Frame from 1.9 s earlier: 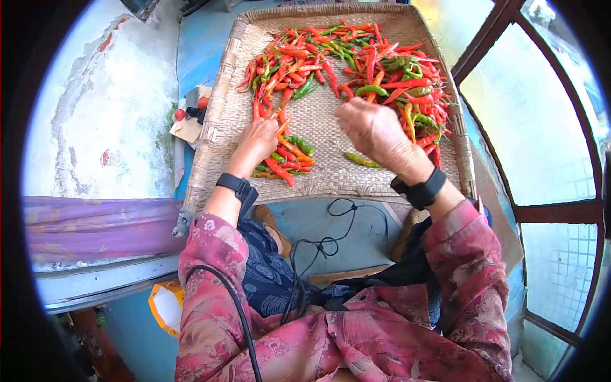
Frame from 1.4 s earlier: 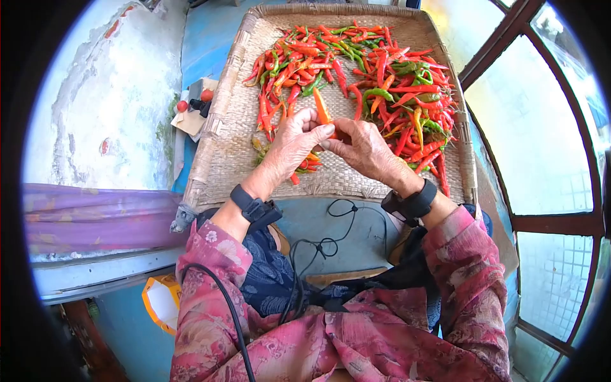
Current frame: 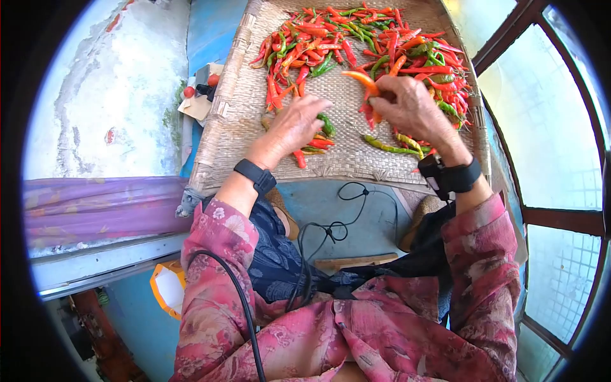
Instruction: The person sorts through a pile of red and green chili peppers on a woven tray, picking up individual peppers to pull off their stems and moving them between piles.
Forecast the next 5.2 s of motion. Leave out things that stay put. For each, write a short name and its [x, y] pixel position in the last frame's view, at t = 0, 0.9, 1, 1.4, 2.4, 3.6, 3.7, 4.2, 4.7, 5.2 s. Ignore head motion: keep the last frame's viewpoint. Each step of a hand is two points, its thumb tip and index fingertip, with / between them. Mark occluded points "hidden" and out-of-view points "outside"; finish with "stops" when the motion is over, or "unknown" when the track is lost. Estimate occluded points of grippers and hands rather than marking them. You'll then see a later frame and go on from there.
orange chili pepper: [362, 81] [411, 155] stops
curved green chili pepper: [326, 124] [326, 124] [326, 124] [326, 124] [326, 124] [341, 110] [356, 112] [400, 55] hidden hidden
left hand: [322, 120]/[329, 100] [352, 124]/[353, 113] [360, 123]/[360, 112] [313, 112]/[307, 105] [305, 123]/[308, 118] [315, 106]/[319, 97] [329, 104]/[331, 94] [291, 89]/[283, 86] [284, 107]/[279, 99] [340, 121]/[333, 109]
right hand: [376, 102]/[377, 99] [396, 113]/[402, 102] [363, 119]/[368, 110] [417, 71]/[425, 69] [357, 127]/[359, 122] [411, 65]/[412, 57] [375, 95]/[378, 85] [413, 66]/[418, 66] [423, 62]/[423, 59] [341, 115]/[345, 115]

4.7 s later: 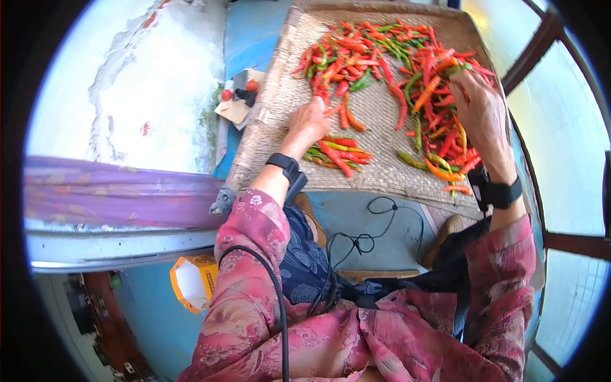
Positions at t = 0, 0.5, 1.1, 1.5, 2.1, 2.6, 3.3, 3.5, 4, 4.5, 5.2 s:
long red chili pepper: hidden [387, 105] [470, 87] [474, 81] hidden hidden hidden hidden hidden hidden hidden
thick red chili pepper: hidden hidden [337, 79] [363, 91] [405, 122] [476, 66] hidden hidden hidden hidden hidden
brownish orange chili pepper: hidden hidden hidden hidden hidden hidden [380, 123] [425, 77] hidden hidden hidden
orange-red chili pepper: [354, 120] [354, 120] [354, 120] [354, 120] [354, 120] [354, 120] [373, 153] [373, 138] [380, 118] [462, 92] hidden
thin olive green chili pepper: hidden hidden [370, 153] [370, 153] [370, 153] [370, 153] [370, 153] [370, 153] [370, 153] [370, 153] [444, 54]
left hand: [323, 119]/[319, 111] [379, 137]/[372, 125] [339, 99]/[334, 99] [360, 111]/[365, 98] [388, 133]/[390, 129] [337, 125]/[349, 118] [370, 127]/[377, 118] [361, 109]/[362, 107] [367, 107]/[370, 105] [359, 149]/[366, 145] [348, 135]/[351, 128]
right hand: [457, 84]/[456, 82] [380, 131]/[383, 131] [472, 85]/[475, 81] [473, 78]/[476, 75] [401, 119]/[408, 123] [477, 66]/[484, 59] [383, 145]/[384, 135] [418, 104]/[427, 101] [389, 132]/[395, 118] [469, 64]/[472, 60] [451, 75]/[457, 70]

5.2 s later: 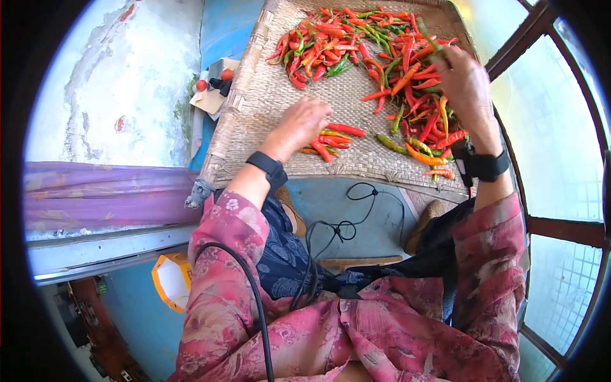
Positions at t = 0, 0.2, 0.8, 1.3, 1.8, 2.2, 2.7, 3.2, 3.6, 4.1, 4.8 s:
straight red chili pepper: [346, 130] [346, 130] [410, 45] [446, 52] hidden hidden hidden hidden hidden hidden hidden
bunch of red chili peppers: [327, 145] [327, 145] [324, 143] [329, 100] [349, 102] [324, 82] [350, 98] [333, 90] [359, 111] [339, 98] [303, 81]
long yellow-orange chili pepper: [334, 135] [332, 134] [324, 132] [348, 115] [379, 94] [404, 77] [397, 83] stops
left hand: [325, 120]/[328, 113] [328, 125]/[331, 119] [310, 139]/[320, 117] [318, 119]/[315, 107] [359, 127]/[365, 127] [342, 100]/[344, 104] [365, 110]/[376, 117] [348, 104]/[351, 111] [377, 131]/[376, 140] [349, 101]/[355, 112] [306, 67]/[320, 68]
right hand: [434, 58]/[440, 54] [440, 54]/[446, 37] [418, 69]/[426, 69] [395, 87]/[397, 84] [361, 102]/[358, 111] [398, 73]/[404, 84] [369, 102]/[368, 108] [417, 105]/[419, 100] [369, 114]/[368, 94] [411, 107]/[418, 102] [420, 86]/[429, 80]

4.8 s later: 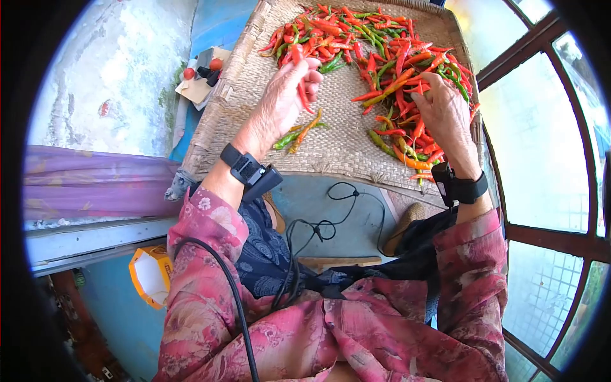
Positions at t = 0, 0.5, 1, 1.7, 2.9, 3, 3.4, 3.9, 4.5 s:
bunch of green and yellow chili peppers: [298, 135] [298, 135] [316, 132] [335, 100] [365, 117] [366, 123] [370, 111] [364, 104] [356, 103]
left hand: [303, 61]/[316, 64] [334, 117]/[332, 104] [300, 147]/[296, 133] [340, 102]/[340, 96] [353, 126]/[354, 114] [353, 131]/[354, 119] [366, 121]/[358, 114] [360, 107]/[358, 115] [350, 100]/[345, 107]
right hand: [415, 91]/[424, 85] [374, 115]/[385, 115] [392, 110]/[402, 108] [354, 125]/[357, 129] [412, 110]/[425, 84] [429, 99]/[448, 73] [356, 144]/[368, 119] [362, 135]/[373, 118] [370, 136]/[373, 127]

